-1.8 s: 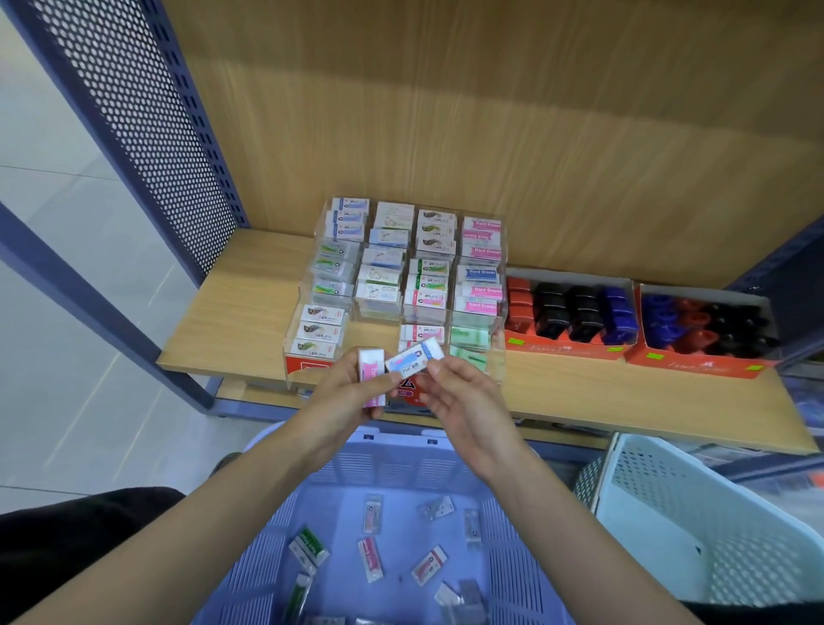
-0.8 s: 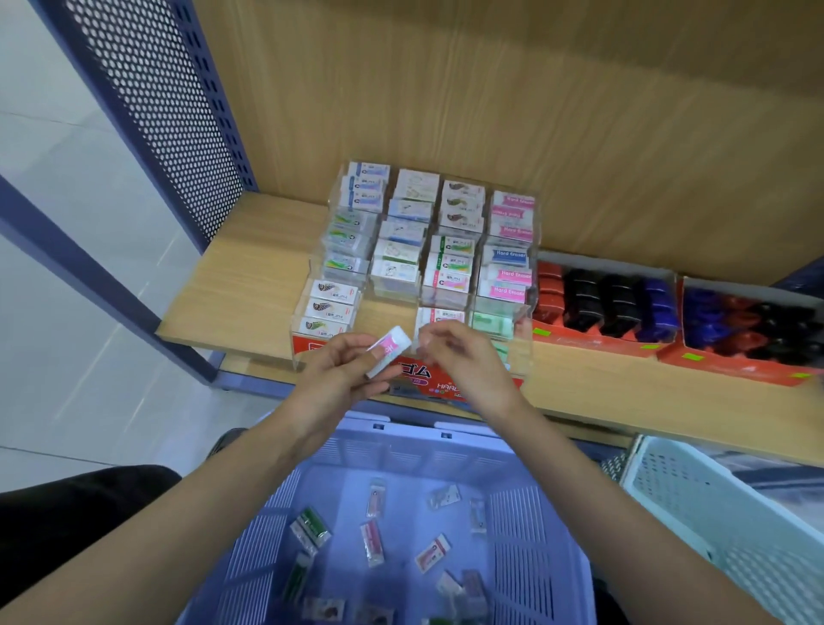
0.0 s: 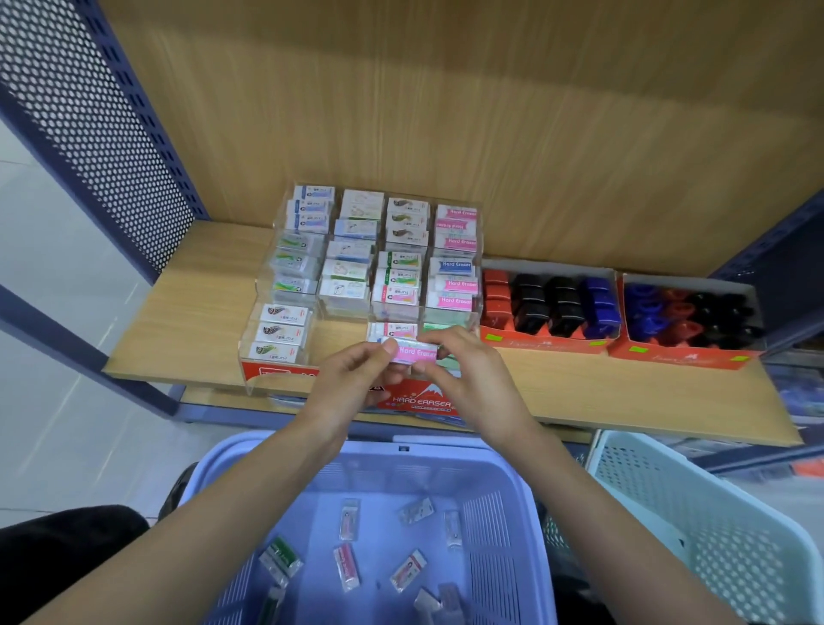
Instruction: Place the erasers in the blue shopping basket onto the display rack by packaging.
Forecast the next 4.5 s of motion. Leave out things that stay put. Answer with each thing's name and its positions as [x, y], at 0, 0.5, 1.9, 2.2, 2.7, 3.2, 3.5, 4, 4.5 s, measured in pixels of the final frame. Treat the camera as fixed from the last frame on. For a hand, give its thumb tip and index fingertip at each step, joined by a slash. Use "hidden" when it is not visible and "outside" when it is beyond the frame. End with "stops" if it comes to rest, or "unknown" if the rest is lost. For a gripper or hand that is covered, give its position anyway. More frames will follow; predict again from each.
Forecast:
pink Hard Eraser: [415, 352] [450, 265] hidden hidden hidden hidden hidden hidden [457, 262]
clear-wrapped pink eraser: hidden hidden hidden hidden hidden hidden hidden [404, 537] [374, 500]
white eraser with pink and red label: [408, 570] [408, 570] [408, 570] [379, 506] stops
green Hard Eraser: [285, 557] [285, 557] [279, 547] [303, 523] [311, 514] stops
green Hard Eraser: hidden hidden hidden hidden [266, 593] [278, 554] stops
left hand: [395, 339]/[404, 354] [365, 327]/[381, 335] [283, 608]/[300, 575] [326, 573]/[329, 526] [335, 589]/[302, 546] [375, 619]/[367, 546] [377, 611]/[361, 562] [370, 546]/[355, 529] [345, 507]/[336, 481]
right hand: [415, 358]/[415, 332] [462, 272]/[464, 260] outside/[410, 598] [381, 570]/[375, 529] [355, 595]/[389, 556] [395, 569]/[394, 508] [391, 570]/[415, 538] [399, 560]/[402, 534] [357, 523]/[357, 493]

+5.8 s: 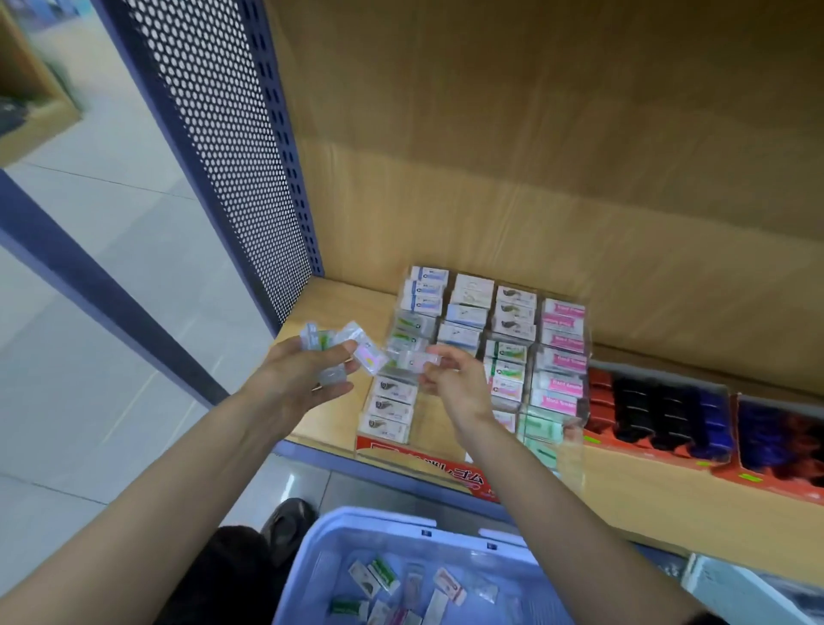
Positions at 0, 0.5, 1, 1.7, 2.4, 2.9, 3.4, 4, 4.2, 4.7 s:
clear-wrapped pink eraser: [415, 358] [421, 338] [399, 359] stops
clear-wrapped pink eraser: [363, 349] [346, 347] [355, 354] [412, 379] [439, 416] [436, 416] [441, 403] stops
clear-wrapped green eraser: [326, 343] [316, 342] [324, 347] [366, 370] [369, 366] [365, 361] [395, 384] [468, 404] [435, 406] [435, 425]
clear-wrapped blue eraser: [310, 339] [298, 338] [308, 343] [348, 367] [344, 364] [343, 358] [364, 373] stops
left hand: [355, 346]/[345, 338] [341, 342]/[334, 338] [347, 349]/[339, 344] [393, 377]/[383, 370] [385, 379]/[381, 367] [382, 370]/[373, 357] [396, 400]/[398, 372] [400, 397]/[394, 380] stops
right hand: [428, 367]/[423, 351] [431, 334]/[432, 323] [399, 349]/[393, 346] [420, 397]/[426, 376] [441, 409]/[433, 398] [460, 438]/[447, 436] [440, 405]/[426, 392] [461, 411]/[468, 393] [441, 418]/[438, 411] [446, 448]/[444, 428]

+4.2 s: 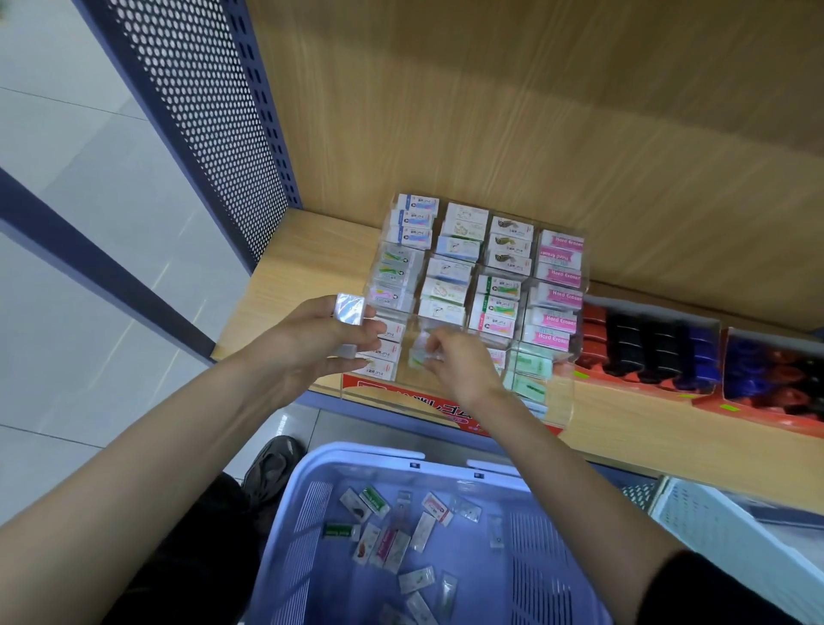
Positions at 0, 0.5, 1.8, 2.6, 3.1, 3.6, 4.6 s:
clear-wrapped green eraser: [424, 345] [422, 363] hidden [423, 361] stops
clear-wrapped blue eraser: [349, 311] [349, 311] [419, 369] [415, 358] stops
white eraser with pink and red label: [436, 508] [436, 508] [436, 508] [436, 508] [436, 508] [415, 510] hidden
left hand: [381, 334]/[379, 316] [382, 330]/[377, 313] [394, 401]/[388, 384] [401, 539]/[404, 530] [400, 525]/[390, 506] [372, 533]/[349, 524] [390, 512]/[381, 502]
right hand: [431, 356]/[428, 350] [436, 386]/[434, 367] [427, 372]/[427, 356] [489, 504]/[488, 506] [467, 545]/[496, 530] [409, 506]/[431, 483] [397, 520]/[397, 509]

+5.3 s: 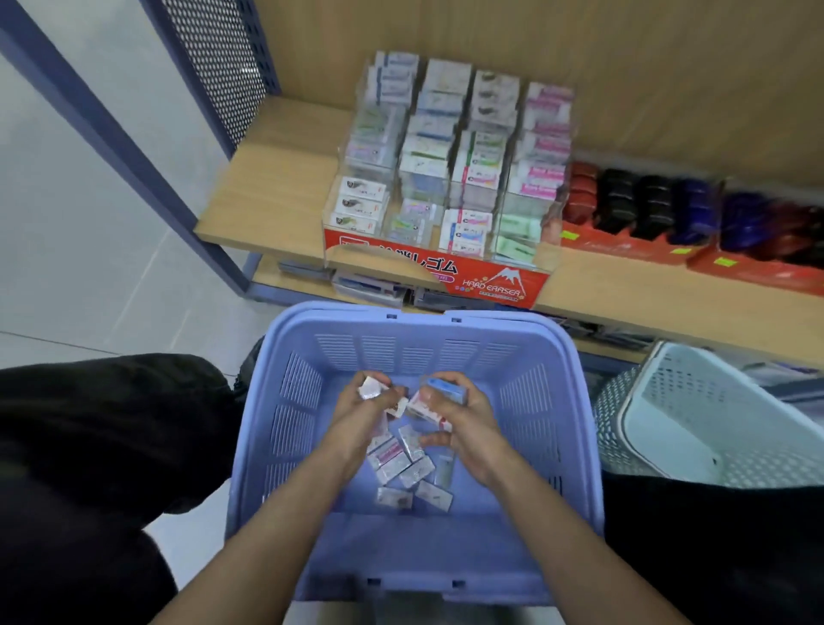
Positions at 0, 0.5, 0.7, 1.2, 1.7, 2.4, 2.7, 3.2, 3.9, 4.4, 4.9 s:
clear-wrapped blue eraser: hidden [461, 341] [428, 286] [445, 219] [415, 196] [423, 203] [425, 210] [424, 201] stops
white eraser with pink and red label: [426, 411] [455, 391] [459, 340] [466, 247] [453, 225] [497, 227] [496, 229] [499, 219] [471, 194] [447, 191] [505, 161]
clear-wrapped blue eraser: [447, 389] [473, 335] [491, 299] [494, 225] [476, 209] [526, 218] [523, 221] [529, 214] [502, 183] hidden hidden
white eraser with brown picture: [372, 388] [378, 335] [349, 285] [324, 204] hidden hidden hidden hidden hidden hidden hidden
clear-wrapped pink eraser: hidden [383, 374] [351, 326] hidden hidden hidden hidden hidden [392, 243] [394, 227] [396, 202]
left hand: [402, 393]/[391, 384] [426, 320]/[427, 336] [396, 263]/[396, 284] [374, 217]/[365, 212] [399, 204]/[406, 179] [397, 239]/[401, 225] [405, 226]/[429, 197] [418, 222]/[431, 202] [457, 204]/[454, 216] [441, 180]/[444, 188] [441, 160]/[442, 159]
right hand: [421, 391]/[427, 382] [432, 349]/[434, 328] [437, 303]/[447, 263] [454, 228]/[457, 206] [440, 214]/[443, 175] [483, 220]/[500, 189] [484, 222]/[499, 191] [489, 214]/[508, 180] [454, 183]/[469, 175] [470, 214]/[467, 215] [499, 190]/[511, 163]

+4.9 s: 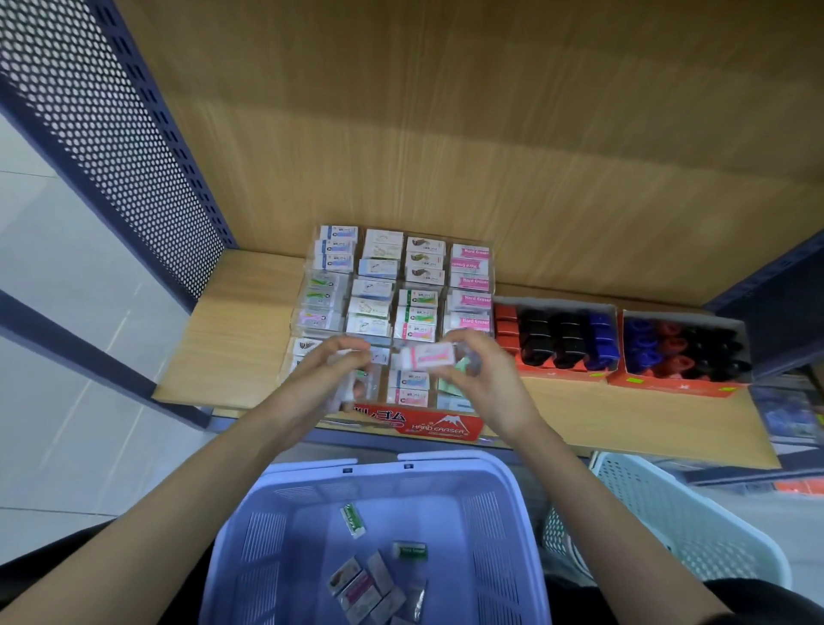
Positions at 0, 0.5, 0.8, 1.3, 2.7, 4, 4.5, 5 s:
white eraser with pink and red label: [429, 356] [419, 332] stops
clear-wrapped blue eraser: hidden hidden hidden [441, 322] [358, 370] hidden hidden hidden
white eraser with brown picture: hidden [341, 376] [340, 378] [339, 374] [304, 384] [351, 373] [365, 378] [327, 361]
clear-wrapped pink eraser: [340, 393] [321, 401] [322, 402] [324, 402] [284, 417] [291, 416] [270, 409] [266, 412]
left hand: [376, 354]/[379, 347] [354, 359]/[348, 351] [352, 366]/[346, 353] [357, 360]/[350, 346] [304, 372]/[307, 374] [291, 408]/[295, 395] [275, 392]/[282, 388] [276, 393]/[267, 381]
right hand: [429, 369]/[436, 346] [423, 336]/[431, 311] [453, 333]/[444, 293] [427, 328]/[434, 298] [383, 398]/[378, 383] [362, 385]/[362, 364] [375, 393]/[369, 369] [332, 378]/[327, 353]

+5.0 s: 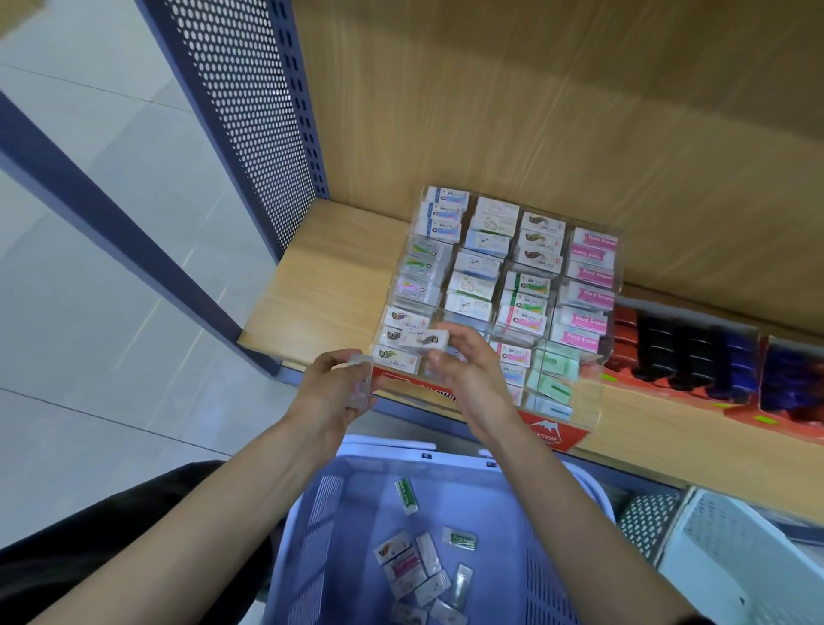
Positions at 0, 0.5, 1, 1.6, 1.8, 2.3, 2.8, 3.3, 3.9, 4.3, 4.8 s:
white eraser with brown picture: [425, 339] [404, 333] [392, 328] [400, 340] [400, 340] [400, 340] [400, 340] [400, 340] [400, 340] [400, 340] hidden
clear-wrapped pink eraser: [360, 384] [351, 377] [354, 373] [422, 386] [443, 382] [448, 370] [444, 402] [445, 366] stops
white eraser with brown picture: [408, 616] [408, 616] [408, 616] [408, 616] [408, 616] [408, 616] [408, 616] [408, 616] [408, 616] [408, 616] [419, 599]
left hand: [371, 365]/[364, 351] [360, 362]/[350, 354] [361, 353]/[349, 347] [416, 382]/[418, 378] [424, 379]/[420, 380] [416, 363]/[412, 369] [453, 377]/[442, 356] [414, 424]/[425, 427] [393, 477]/[402, 481] [379, 579]/[367, 536] [409, 583]/[392, 536]
right hand: [427, 359]/[428, 331] [412, 326]/[406, 312] [389, 327]/[384, 335] [429, 398]/[437, 386] [455, 394]/[461, 386] [456, 382]/[468, 372] [450, 402]/[441, 358] [448, 368]/[457, 345] [488, 373]/[474, 359] [477, 612]/[489, 579] [433, 601]/[471, 555]

